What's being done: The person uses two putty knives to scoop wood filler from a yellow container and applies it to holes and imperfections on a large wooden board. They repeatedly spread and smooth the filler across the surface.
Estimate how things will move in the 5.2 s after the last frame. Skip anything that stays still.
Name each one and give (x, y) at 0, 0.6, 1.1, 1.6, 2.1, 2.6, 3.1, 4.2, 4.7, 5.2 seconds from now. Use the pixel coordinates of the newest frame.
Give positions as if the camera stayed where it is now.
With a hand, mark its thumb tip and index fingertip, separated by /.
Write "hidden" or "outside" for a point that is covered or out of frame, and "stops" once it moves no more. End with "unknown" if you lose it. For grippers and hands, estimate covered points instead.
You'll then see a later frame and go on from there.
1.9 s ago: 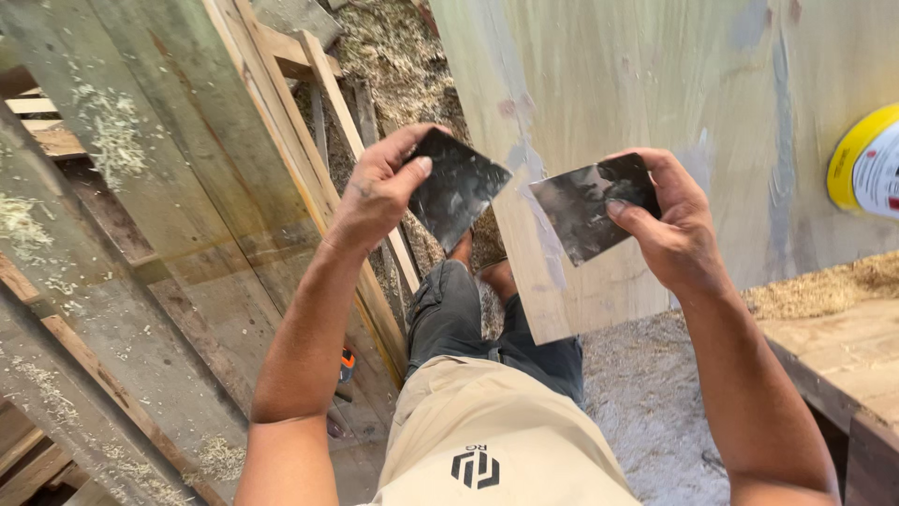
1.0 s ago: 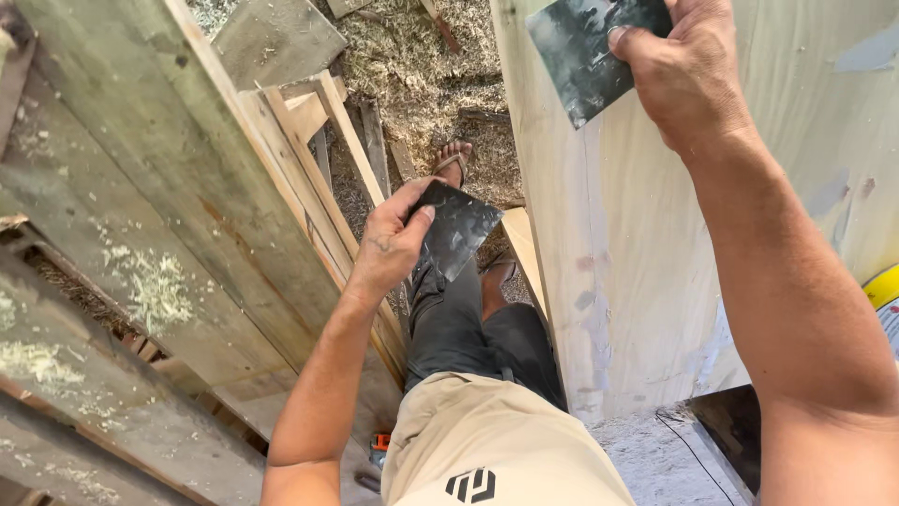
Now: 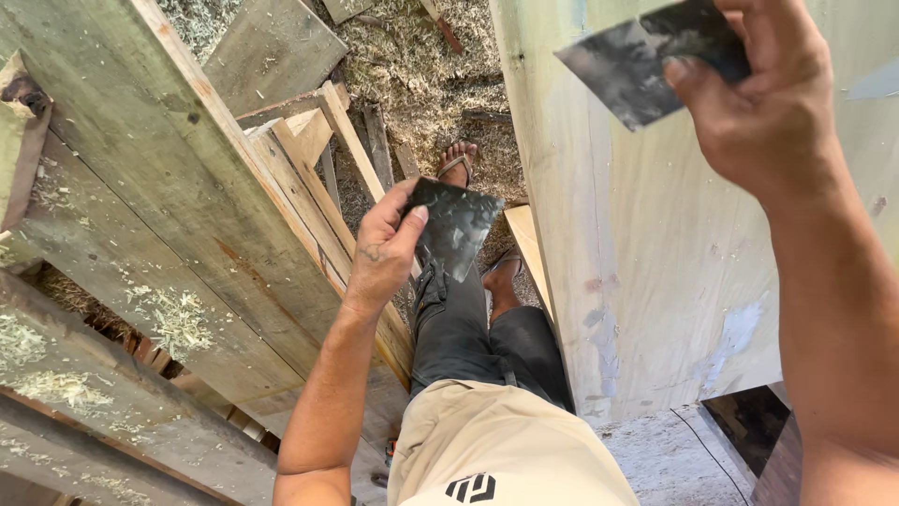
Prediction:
dark metal putty knife: (454, 228) (473, 206) (485, 199) (381, 184) (338, 184) (331, 181) (367, 170) (455, 190) (451, 187) (422, 194)
dark metal putty knife: (652, 62) (611, 185) (584, 226) (582, 104) (548, 94) (556, 100) (544, 129) (564, 193) (551, 213) (556, 88)
left hand: (423, 209)/(435, 182) (439, 183)/(452, 147) (450, 175)/(467, 142) (346, 178)/(347, 141) (303, 190)/(298, 153) (299, 187)/(293, 151) (335, 174)/(333, 140) (424, 168)/(442, 132) (416, 167)/(434, 130) (392, 179)/(399, 145)
right hand: (672, 70)/(686, 18) (633, 182)/(635, 135) (603, 225)/(594, 185) (615, 143)/(602, 108) (567, 130)/(538, 95) (574, 138)/(542, 103) (568, 157)/(532, 127) (577, 193)/(570, 162) (570, 210)/(567, 176) (584, 112)/(572, 86)

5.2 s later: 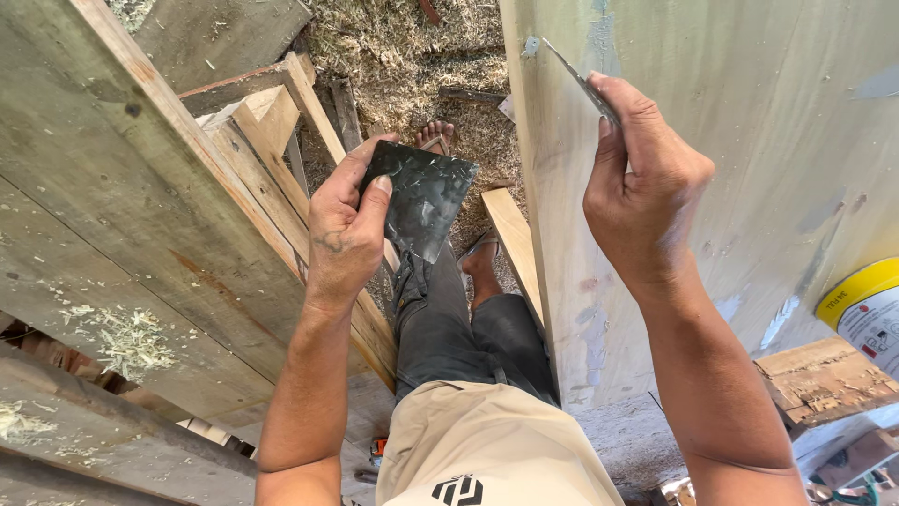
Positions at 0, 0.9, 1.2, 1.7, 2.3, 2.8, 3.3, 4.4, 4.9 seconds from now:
dark metal putty knife: (419, 197) (408, 198) (402, 198) (577, 296) (658, 448) (736, 455) (781, 337) outside outside
dark metal putty knife: (582, 84) (554, 130) (625, 256) (681, 406) (585, 479) (667, 466) (825, 390) outside hidden
yellow wood filler can: (864, 309) (864, 309) (864, 309) (864, 309) (864, 309) (864, 309) (864, 309) outside outside
left hand: (384, 179)/(391, 139) (368, 186)/(377, 147) (365, 184)/(374, 155) (551, 294)/(560, 281) (654, 445)/(656, 434) (731, 459)/(732, 446) (770, 358)/(776, 331) outside outside
right hand: (610, 113)/(602, 84) (567, 168)/(539, 134) (632, 272)/(632, 246) (692, 421)/(699, 408) (593, 479)/(589, 468) (670, 478)/(672, 469) (833, 403)/(826, 390) outside outside

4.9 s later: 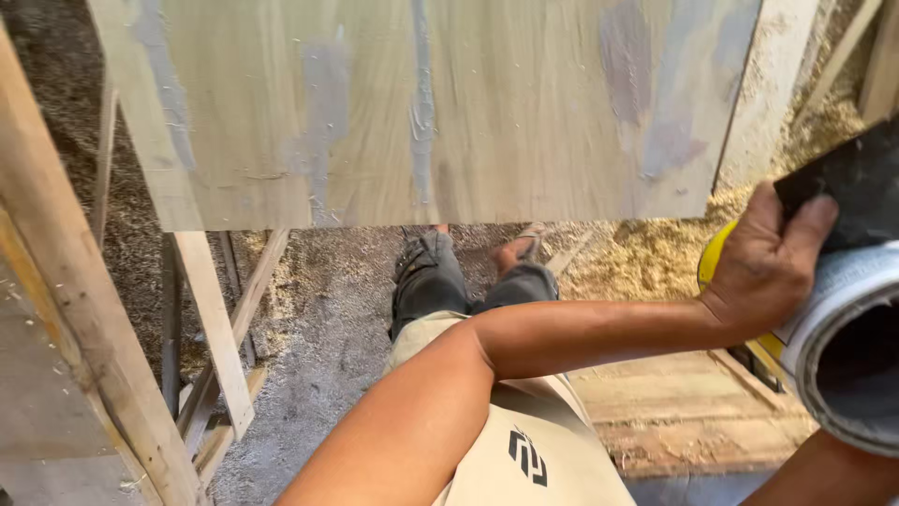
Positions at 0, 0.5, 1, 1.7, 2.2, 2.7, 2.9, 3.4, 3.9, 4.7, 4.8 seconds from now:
dark metal putty knife: (847, 190) (859, 299) (839, 269) (614, 137) (477, 77) (466, 81) (378, 121) (630, 323) (777, 242) (873, 160) (884, 157)
dark metal putty knife: hidden hidden hidden (802, 233) (670, 132) (662, 131) (738, 134) (810, 212) (751, 166) (775, 134) (791, 132)
yellow wood filler can: (815, 330) (810, 397) (799, 372) (681, 249) (561, 164) (558, 167) (565, 157) stops
long wooden stir stick: (678, 129) (772, 244) (876, 371) (794, 225) (743, 110) (781, 117) (847, 99) stops
left hand: (826, 213)/(822, 228) (844, 306)/(824, 312) (808, 268)/(785, 289) (571, 146)/(584, 129) (444, 92)/(458, 71) (432, 93)/(434, 73) (357, 142)/(344, 120) (608, 324)/(605, 302) (742, 243)/(747, 226) (842, 180)/(847, 166) (850, 175)/(855, 161)
right hand: (814, 246)/(822, 215) outside outside (791, 243)/(789, 217) (677, 157)/(678, 140) (673, 152)/(676, 134) (751, 157)/(750, 136) (841, 212)/(823, 203) (773, 198)/(757, 191) (812, 152)/(793, 153) (821, 146)/(797, 149)

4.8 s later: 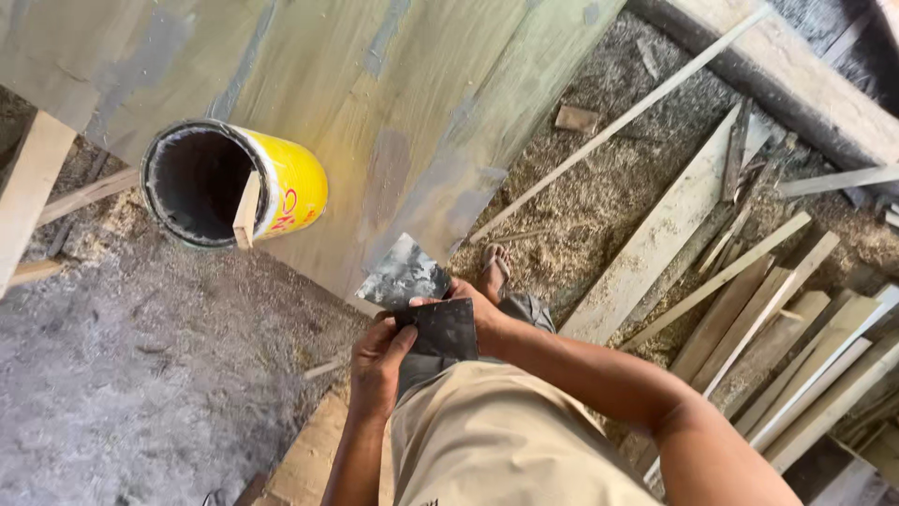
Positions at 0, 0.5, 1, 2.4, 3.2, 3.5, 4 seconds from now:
dark metal putty knife: (440, 329) (334, 344) (235, 347) (187, 314) (159, 241) (155, 227) (183, 254)
dark metal putty knife: (405, 274) (422, 260) (488, 229) (296, 254) (454, 288) (529, 305) (570, 301)
long wooden stir stick: (247, 208) (247, 208) (247, 208) (257, 165) (375, 184) (409, 190) (456, 218)
left hand: (413, 327)/(419, 318) (307, 360)/(305, 359) (219, 367)/(216, 364) (168, 333)/(174, 334) (135, 266)/(135, 252) (132, 248)/(131, 237) (144, 269)/(160, 237)
right hand: (414, 297)/(407, 291) (435, 286)/(436, 280) (502, 232)/(497, 217) (238, 164)/(249, 181) unknown

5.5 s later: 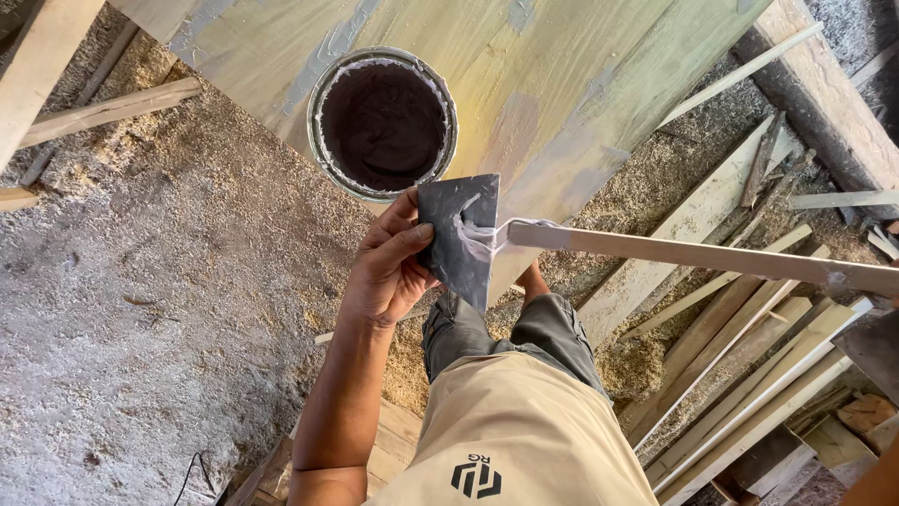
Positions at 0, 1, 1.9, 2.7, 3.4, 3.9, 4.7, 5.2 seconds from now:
dark metal putty knife: (459, 236) (450, 231) (534, 245) (500, 224) (482, 235) (359, 239) (496, 282) (643, 181)
dark metal putty knife: (872, 347) (825, 366) (886, 378) (812, 360) (753, 347) (832, 321) (748, 105) (858, 126)
long wooden stir stick: (702, 256) (678, 230) (725, 255) (735, 211) (674, 230) (663, 156) (437, 46) (437, 46)
left hand: (428, 225)/(439, 193) (416, 233)/(435, 206) (498, 247)/(514, 225) (463, 238)/(467, 197) (447, 242)/(455, 203) (336, 262)/(330, 227) (470, 308)/(463, 286) (632, 208)/(619, 187)
right hand: outside/(889, 307) (872, 312)/(862, 288) outside (893, 281)/(862, 294) (793, 241)/(764, 269) (880, 227)/(837, 229) outside/(693, 58) (888, 99)/(866, 105)

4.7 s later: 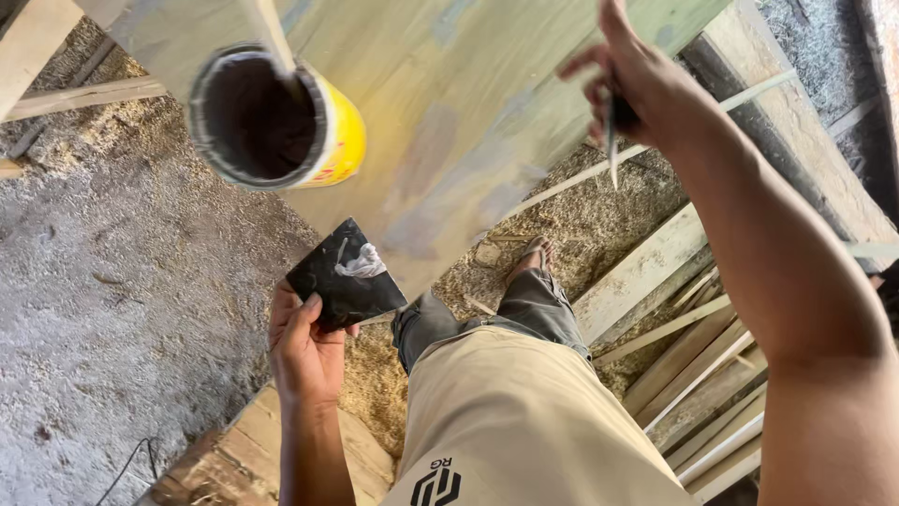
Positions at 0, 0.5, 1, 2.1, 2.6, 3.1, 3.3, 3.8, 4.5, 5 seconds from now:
dark metal putty knife: (346, 277) (503, 193) (579, 44) outside outside outside outside outside outside outside
dark metal putty knife: (614, 129) (772, 168) outside hidden hidden outside outside outside outside outside
left hand: (311, 299)/(309, 277) (483, 217)/(474, 196) (566, 51)/(543, 23) outside outside outside outside outside outside outside
right hand: (614, 12)/(569, 80) (800, 143)/(780, 148) outside unknown

